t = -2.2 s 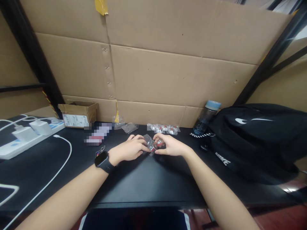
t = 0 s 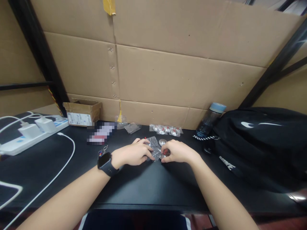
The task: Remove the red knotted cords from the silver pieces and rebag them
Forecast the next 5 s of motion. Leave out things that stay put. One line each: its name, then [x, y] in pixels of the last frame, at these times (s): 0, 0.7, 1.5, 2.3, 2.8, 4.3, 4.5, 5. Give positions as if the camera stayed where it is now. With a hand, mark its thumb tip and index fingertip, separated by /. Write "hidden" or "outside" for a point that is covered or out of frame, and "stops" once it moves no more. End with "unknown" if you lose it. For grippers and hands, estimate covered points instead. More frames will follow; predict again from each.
round silver piece with red cord: [164, 153] [161, 152] [161, 153] [157, 151] [155, 151] [154, 145] stops
left hand: [145, 158]/[155, 161] [145, 158]/[152, 164] [146, 158]/[155, 161] [146, 159]/[154, 162] [145, 159]/[155, 162] [149, 148]/[148, 146] [147, 147]/[146, 147] [148, 150]/[148, 150]
right hand: [163, 162]/[163, 155] [157, 163]/[161, 154] [159, 164]/[164, 153] [160, 159]/[160, 153] [160, 157]/[160, 150] [158, 150]/[158, 147] [159, 149]/[160, 148] [160, 151]/[161, 150]

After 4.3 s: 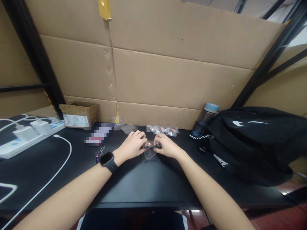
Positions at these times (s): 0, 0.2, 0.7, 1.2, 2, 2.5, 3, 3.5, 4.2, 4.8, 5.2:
small clear plastic bag: [150, 150] [150, 149] [151, 151] [151, 146] [150, 143] [149, 145] [151, 146] [150, 142] [153, 135] [176, 128] [172, 130]
round silver piece with red cord: [150, 145] [150, 145] [151, 146] [151, 146] [150, 144] [149, 145] [151, 146] [151, 142] [154, 134] [176, 128] [172, 130]
left hand: [146, 148]/[145, 146] [144, 147]/[143, 147] [144, 150]/[144, 150] [147, 148]/[144, 148] [146, 142]/[146, 135] [144, 144]/[148, 142] [148, 148]/[152, 145] [145, 143]/[151, 136] [146, 143]/[146, 132] [145, 149]/[144, 135] [145, 149]/[145, 137]
right hand: [155, 150]/[155, 147] [156, 149]/[156, 148] [157, 150]/[158, 149] [156, 150]/[158, 149] [153, 143]/[152, 139] [151, 145]/[151, 144] [152, 150]/[150, 144] [151, 144]/[151, 145] [157, 137]/[157, 138] [179, 130]/[179, 132] unknown

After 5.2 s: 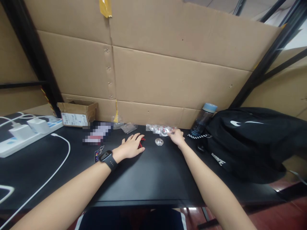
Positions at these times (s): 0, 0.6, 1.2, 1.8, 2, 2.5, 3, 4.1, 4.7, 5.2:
round silver piece with red cord: [172, 129] [166, 131] [168, 132] [168, 132] [168, 132] [168, 132] [168, 132] hidden hidden hidden
left hand: [144, 148]/[145, 136] [145, 148]/[144, 135] [146, 143]/[147, 136] [145, 145]/[142, 132] [143, 146]/[138, 133] [127, 173]/[129, 157] [124, 173]/[127, 160] [124, 175]/[128, 162] stops

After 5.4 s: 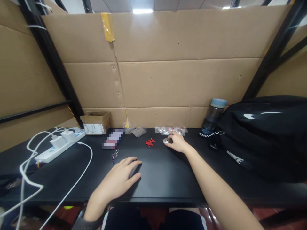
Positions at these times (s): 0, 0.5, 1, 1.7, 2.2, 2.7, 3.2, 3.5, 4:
red knotted cord: hidden hidden hidden hidden hidden [150, 141] [156, 137] stops
left hand: [139, 173]/[142, 162] [158, 138]/[158, 133] [151, 140]/[154, 139] [145, 141]/[153, 141] [146, 138]/[148, 141] [148, 136]/[150, 138] [155, 138]/[156, 139] stops

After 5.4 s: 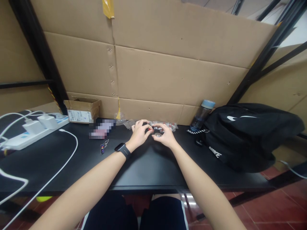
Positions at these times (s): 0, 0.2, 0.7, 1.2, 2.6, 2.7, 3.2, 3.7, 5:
round silver piece: [157, 132] [157, 132] [156, 131] [156, 133] [151, 142] stops
red knotted cord: [152, 130] [152, 131] [152, 130] [153, 131] [152, 140] stops
red knotted cord: hidden hidden hidden hidden hidden hidden [141, 135] [142, 136] [147, 132]
left hand: [152, 131]/[152, 131] [151, 131]/[152, 131] [151, 130]/[152, 131] [152, 130]/[152, 130] [148, 139]/[149, 132] [143, 134]/[145, 132] [140, 133]/[142, 134] [142, 136]/[144, 136] [147, 132]/[148, 131]
right hand: [154, 136]/[153, 127] [153, 136]/[153, 127] [152, 135]/[154, 130] [154, 132]/[154, 133] [154, 138]/[154, 140] [154, 138]/[154, 140] [157, 137]/[155, 134] [157, 138]/[156, 133] [156, 136]/[156, 129]

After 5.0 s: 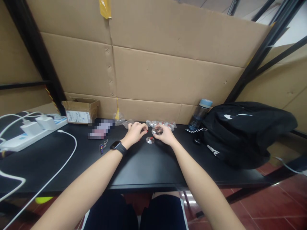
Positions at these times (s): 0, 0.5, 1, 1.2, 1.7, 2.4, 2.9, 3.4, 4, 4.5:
round silver piece: [157, 130] [154, 129] [153, 129] [153, 129] [152, 129] [152, 131] [153, 133] [154, 135] [157, 143] [157, 144]
red knotted cord: [146, 131] [149, 129] [150, 129] [150, 130] [150, 130] [151, 131] [152, 133] [153, 135] [158, 141] [158, 143]
left hand: [146, 131]/[147, 131] [148, 129]/[147, 124] [149, 130]/[148, 123] [148, 131]/[149, 123] [148, 130]/[148, 123] [148, 130]/[149, 124] [152, 136]/[152, 126] [153, 136]/[152, 129] [130, 123]/[128, 121] [121, 116]/[120, 118]
right hand: [155, 135]/[155, 129] [152, 135]/[153, 126] [151, 135]/[152, 126] [151, 135]/[152, 126] [150, 134]/[151, 128] [152, 131]/[152, 132] [152, 132]/[152, 132] [154, 134]/[154, 135] [159, 141]/[158, 141] [158, 141]/[155, 139]

